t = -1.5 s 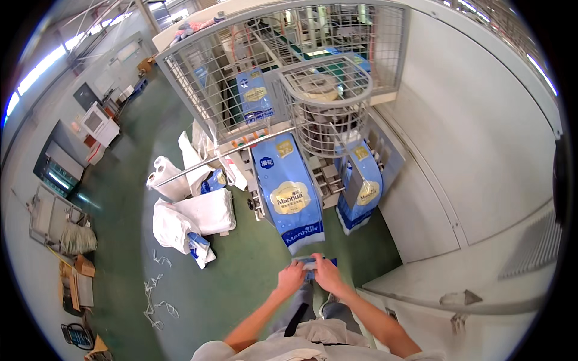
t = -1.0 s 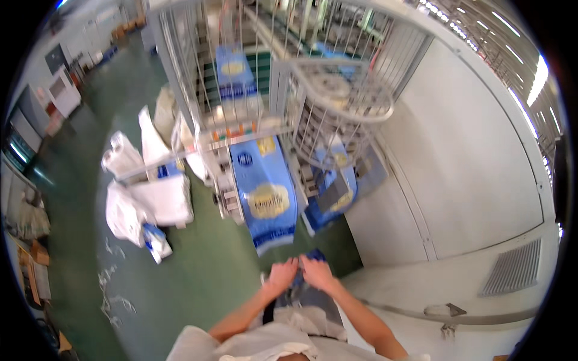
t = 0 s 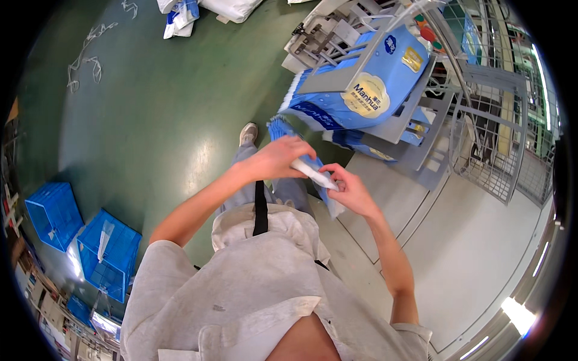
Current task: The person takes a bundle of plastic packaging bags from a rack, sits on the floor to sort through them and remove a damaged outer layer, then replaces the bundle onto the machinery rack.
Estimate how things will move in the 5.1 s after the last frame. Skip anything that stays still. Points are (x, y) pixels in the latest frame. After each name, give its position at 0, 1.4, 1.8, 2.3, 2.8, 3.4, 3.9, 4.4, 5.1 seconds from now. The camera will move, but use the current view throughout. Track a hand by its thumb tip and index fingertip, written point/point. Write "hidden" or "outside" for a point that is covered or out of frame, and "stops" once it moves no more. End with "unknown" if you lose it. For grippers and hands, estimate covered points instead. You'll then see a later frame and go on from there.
long stack of blue Manhua packaging bags: (301, 161) (361, 218) (399, 244) (424, 245) (426, 231) (424, 212) (416, 197) (414, 187) (409, 187)
left hand: (304, 174)/(312, 160) (299, 155)/(302, 142) (302, 172)/(311, 163) (300, 189)/(302, 184) (316, 208)/(322, 208) (339, 211)/(338, 209) (354, 232)/(351, 229) (360, 234)/(358, 228) (351, 233)/(349, 225)
right hand: (332, 193)/(324, 174) (442, 328)/(432, 318) unknown

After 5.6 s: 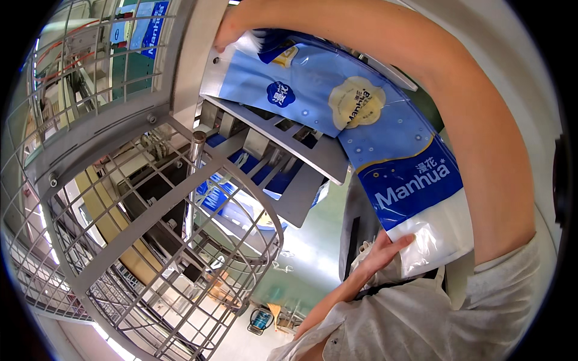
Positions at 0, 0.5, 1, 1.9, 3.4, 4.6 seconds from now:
long stack of blue Manhua packaging bags: (357, 108) (345, 110) (344, 109) (342, 108) (342, 120) (291, 185)
left hand: (410, 238)/(410, 221) (410, 243)/(411, 226) (410, 241)/(412, 227) (413, 239)/(417, 225) (410, 214)/(415, 200) (324, 212)/(294, 204)
right hand: (220, 51)/(201, 46) (213, 60)/(197, 54) (216, 59)/(203, 54) (218, 59)/(198, 52) (243, 59)/(232, 51) (311, 200)/(299, 157)

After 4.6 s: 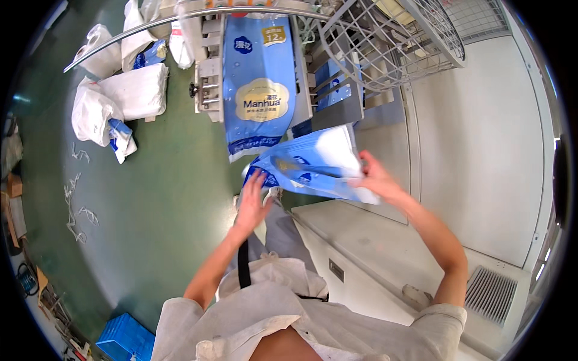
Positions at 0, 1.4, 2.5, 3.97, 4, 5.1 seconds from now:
long stack of blue Manhua packaging bags: (303, 169) (281, 206) (242, 211) (239, 228) (238, 228) (290, 210)
left hand: (270, 204)/(262, 180) (273, 232)/(275, 222) (249, 230)/(247, 222) (249, 252)/(250, 242) (251, 252)/(251, 242) (254, 186)/(245, 174)
right hand: (347, 186)/(351, 166) (295, 228)/(286, 215) (266, 225)/(259, 213) (287, 240)/(268, 234) (288, 239)/(271, 233) (493, 327)/(503, 309)

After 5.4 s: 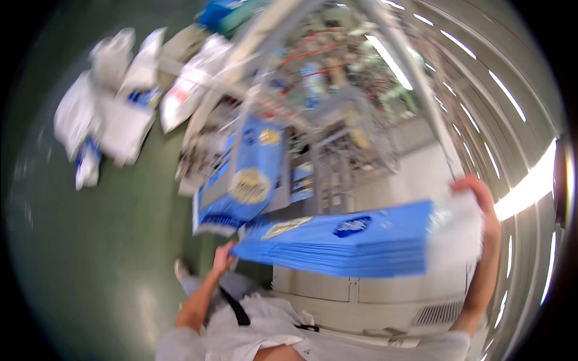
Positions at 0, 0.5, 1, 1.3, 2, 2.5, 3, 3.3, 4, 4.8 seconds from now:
long stack of blue Manhua packaging bags: (339, 239) (344, 227) (344, 240) (299, 235) (293, 231) (294, 233) (292, 233) stops
left hand: (232, 256)/(234, 245) (263, 281)/(259, 276) (278, 301)/(276, 298) (297, 296)/(297, 296) (317, 280)/(315, 277) (312, 283)/(308, 279) (312, 283)/(308, 281) (310, 286)/(305, 283) (306, 288)/(303, 286) (304, 289)/(301, 287)
right hand: (455, 197)/(453, 182) (446, 181)/(442, 169) (423, 187)/(423, 179) (362, 182)/(360, 176) (318, 156)/(319, 149) (329, 160)/(328, 155) (322, 157)/(323, 147) (322, 158)/(319, 155) (320, 155)/(320, 145) (327, 162)/(330, 155)

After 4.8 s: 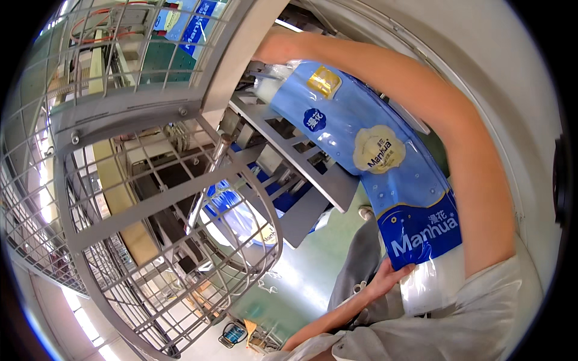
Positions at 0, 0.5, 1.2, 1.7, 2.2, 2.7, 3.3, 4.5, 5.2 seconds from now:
long stack of blue Manhua packaging bags: (377, 152) (380, 149) (383, 150) (344, 114) (340, 111) (340, 111) (340, 111) hidden hidden
left hand: (412, 267)/(415, 255) (414, 259)/(417, 249) (430, 269)/(432, 260) (355, 263)/(358, 258) (342, 276)/(343, 273) (343, 278)/(345, 274) (334, 297)/(336, 294) (303, 310)/(306, 311) (281, 291)/(280, 290)
right hand: (256, 59)/(245, 48) (404, 171)/(410, 154) (456, 226)/(450, 214) (323, 131)/(314, 120) (294, 123)/(282, 109) (310, 95)/(300, 80) (379, 157)/(386, 139) (309, 288)/(310, 284) (261, 233)/(258, 233)

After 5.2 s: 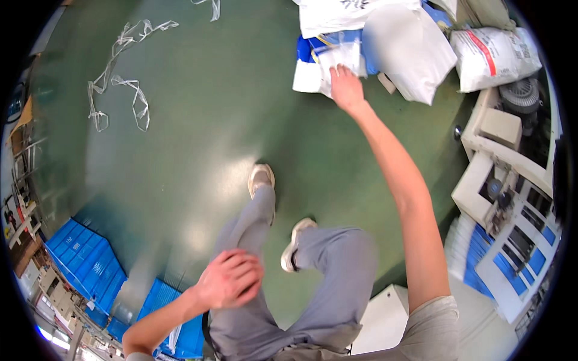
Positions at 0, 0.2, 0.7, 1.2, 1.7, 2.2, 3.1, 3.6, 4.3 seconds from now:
folded blue and white bag bundle: (343, 60) (343, 60) (335, 89) (330, 170) (329, 190) (355, 189) (297, 140) stops
folded blue and white bag bundle: (308, 69) (308, 69) (296, 94) (289, 147) (298, 150) (307, 142) (340, 63) stops
white plastic tie string: hidden hidden hidden hidden (295, 197) (358, 183) (310, 113) (309, 98) (227, 95)
left hand: (258, 281)/(261, 276) (254, 279)/(256, 273) (254, 165)/(256, 158) (291, 175)/(284, 175) (283, 181)/(278, 178) (296, 156)/(293, 155) (277, 148)/(271, 134) (277, 157)/(267, 139) (275, 143)/(267, 137)
right hand: (339, 82)/(335, 70) (331, 54)/(327, 42) (325, 116)/(329, 114) (310, 171)/(315, 159) (349, 192)/(351, 180) (369, 209)/(367, 204) (306, 155)/(312, 142) (388, 97)/(384, 99) (310, 116)/(308, 103)

